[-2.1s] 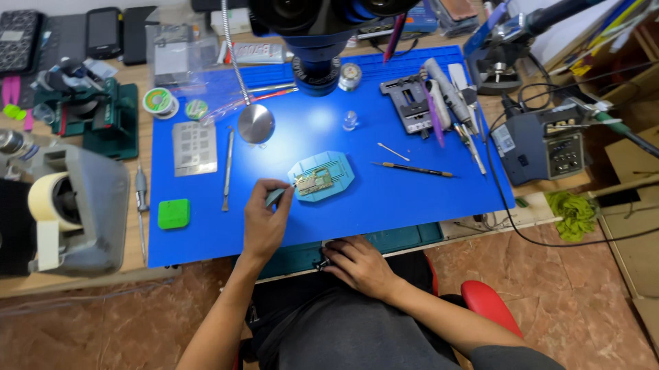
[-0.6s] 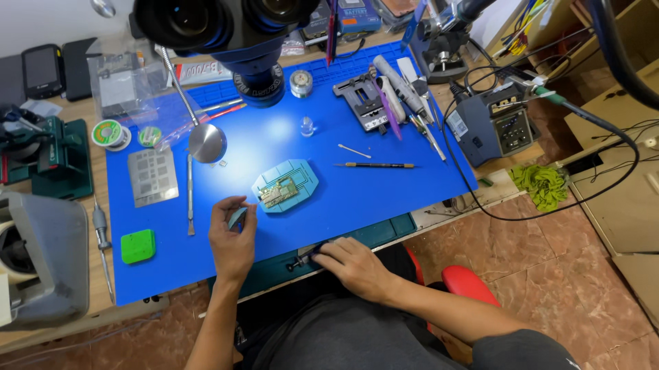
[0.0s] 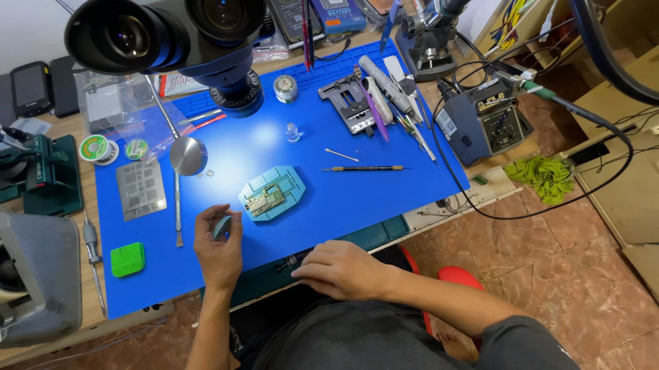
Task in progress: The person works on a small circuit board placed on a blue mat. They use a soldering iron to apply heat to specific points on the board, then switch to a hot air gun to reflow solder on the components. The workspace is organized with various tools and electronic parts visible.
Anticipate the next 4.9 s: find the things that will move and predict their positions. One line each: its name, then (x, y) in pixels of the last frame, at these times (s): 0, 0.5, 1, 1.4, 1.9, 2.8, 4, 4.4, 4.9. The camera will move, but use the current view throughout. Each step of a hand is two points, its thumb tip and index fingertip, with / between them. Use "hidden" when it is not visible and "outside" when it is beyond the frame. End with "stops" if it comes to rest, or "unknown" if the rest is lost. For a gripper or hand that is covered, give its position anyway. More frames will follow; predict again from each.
small desoldering wick spool: (221, 227) (223, 224) (222, 226) (215, 236) (235, 249) (244, 241) (221, 235) (216, 224) (219, 228)
flux syringe: (291, 263) (291, 263) (291, 263) (288, 277) (319, 214) (320, 232) (328, 272) stops
left hand: (235, 215)/(225, 208) (232, 212)/(225, 207) (233, 215)/(227, 208) (222, 220)/(224, 223) (251, 230)/(258, 220) (264, 222)/(264, 220) (239, 218)/(245, 211) (227, 213)/(224, 203) (232, 221)/(227, 214)
right hand: (300, 280)/(297, 275) (332, 268)/(332, 268) (332, 285)/(338, 283) (307, 274)/(299, 268) (326, 220)/(329, 184) (313, 247)/(303, 221) (297, 244)/(294, 242) (316, 277)/(324, 276) (320, 274)/(333, 270)

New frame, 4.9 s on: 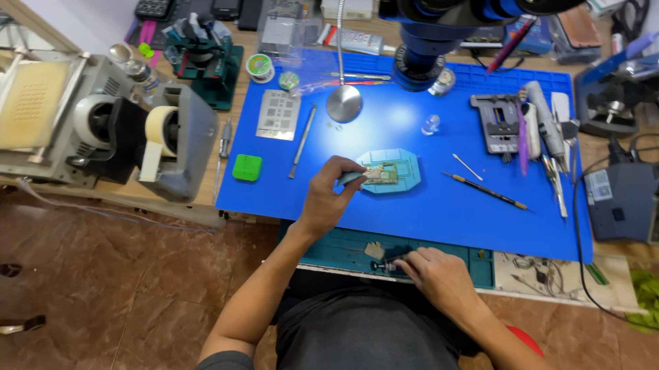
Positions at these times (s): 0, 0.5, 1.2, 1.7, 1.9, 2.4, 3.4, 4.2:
small desoldering wick spool: (350, 179) (348, 179) (344, 173) (346, 171) (359, 168) (348, 172) stops
left hand: (364, 179)/(363, 171) (362, 182)/(362, 167) (359, 171)/(358, 167) (359, 168)/(358, 160) (370, 164)/(371, 157) (364, 171)/(359, 161) (358, 171)/(352, 159) (360, 170)/(352, 159)
right hand: (397, 265)/(410, 268) (404, 265)/(395, 252) (399, 253)/(412, 257) (434, 239)/(404, 231) (464, 221)/(457, 208) outside outside outside

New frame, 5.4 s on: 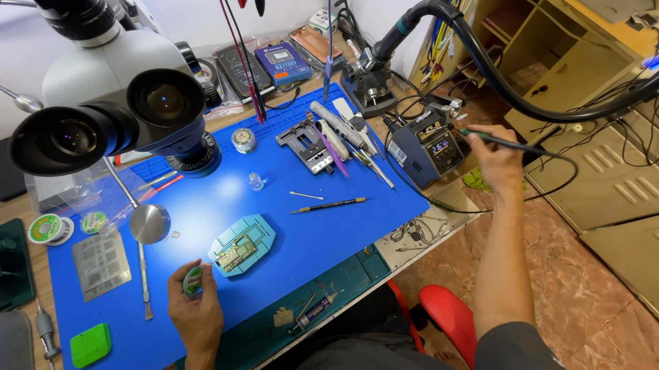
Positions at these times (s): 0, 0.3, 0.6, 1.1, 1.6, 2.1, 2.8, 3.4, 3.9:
small desoldering wick spool: (193, 281) (193, 281) (192, 281) (193, 281) (206, 287) (199, 287) (212, 286) (215, 285) (216, 282)
green and black soldering iron: (486, 137) (485, 145) (490, 139) (529, 164) (305, 248) (251, 234) (263, 261) (246, 269) (242, 268)
left hand: (209, 269)/(198, 262) (208, 270)/(199, 263) (208, 270)/(198, 262) (207, 267)/(196, 261) (211, 274)/(211, 269) (205, 279)/(202, 271) (218, 277)/(205, 266) (224, 275)/(207, 261) (224, 274)/(207, 259)
right hand: (468, 137)/(466, 130) (462, 141)/(459, 134) (475, 133)/(471, 132) (523, 152)/(517, 161) (297, 249)/(291, 240) (259, 258)/(240, 230) (261, 260)/(250, 246) (253, 271)/(246, 262) (251, 270)/(243, 260)

